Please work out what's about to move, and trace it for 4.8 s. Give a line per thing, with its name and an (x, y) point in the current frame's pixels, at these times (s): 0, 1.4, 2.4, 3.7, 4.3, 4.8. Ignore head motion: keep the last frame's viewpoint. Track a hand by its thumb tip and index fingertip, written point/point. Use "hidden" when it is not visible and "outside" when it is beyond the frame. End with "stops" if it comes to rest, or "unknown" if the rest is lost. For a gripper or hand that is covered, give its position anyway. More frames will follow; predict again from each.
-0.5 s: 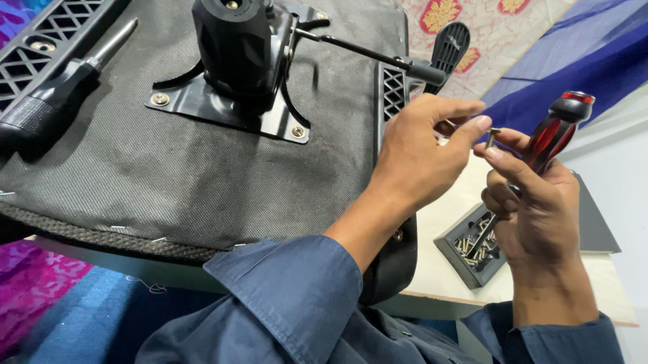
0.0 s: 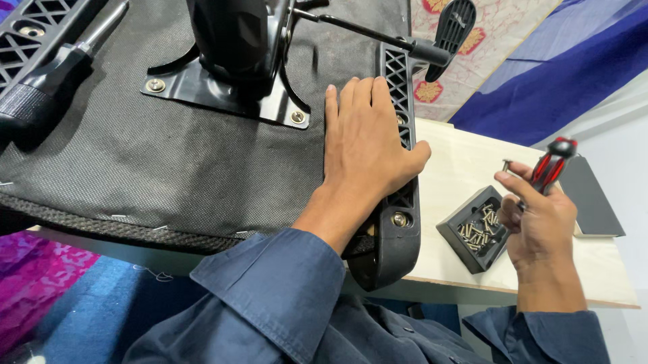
red and black screwdriver: (543, 180) (554, 193) (455, 218) hidden hidden hidden
left hand: (421, 144)/(380, 89) (423, 140)/(382, 90) (421, 153)/(387, 86) (425, 155)/(388, 88) stops
right hand: (501, 176)/(513, 166) (574, 161)/(543, 162) (437, 191)/(441, 197) (403, 214)/(411, 199) (403, 212)/(406, 200) (406, 206)/(399, 202)

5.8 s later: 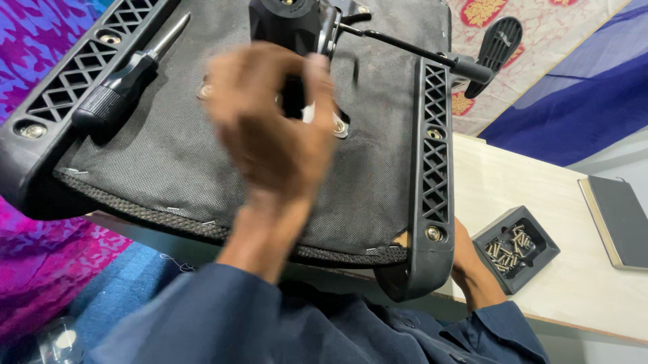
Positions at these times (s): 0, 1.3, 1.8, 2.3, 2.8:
black-handled screwdriver: (136, 71) (156, 55) (141, 60) (271, 72) (227, 55)
left hand: (319, 61)/(301, 68) (166, 61)/(140, 56) (147, 23)/(160, 72) (299, 67)/(290, 91) (254, 38)/(247, 44)
right hand: (422, 227)/(421, 213) (623, 141)/(574, 143) (618, 128)/(600, 101) (332, 126)/(335, 90) (259, 125)/(262, 91)

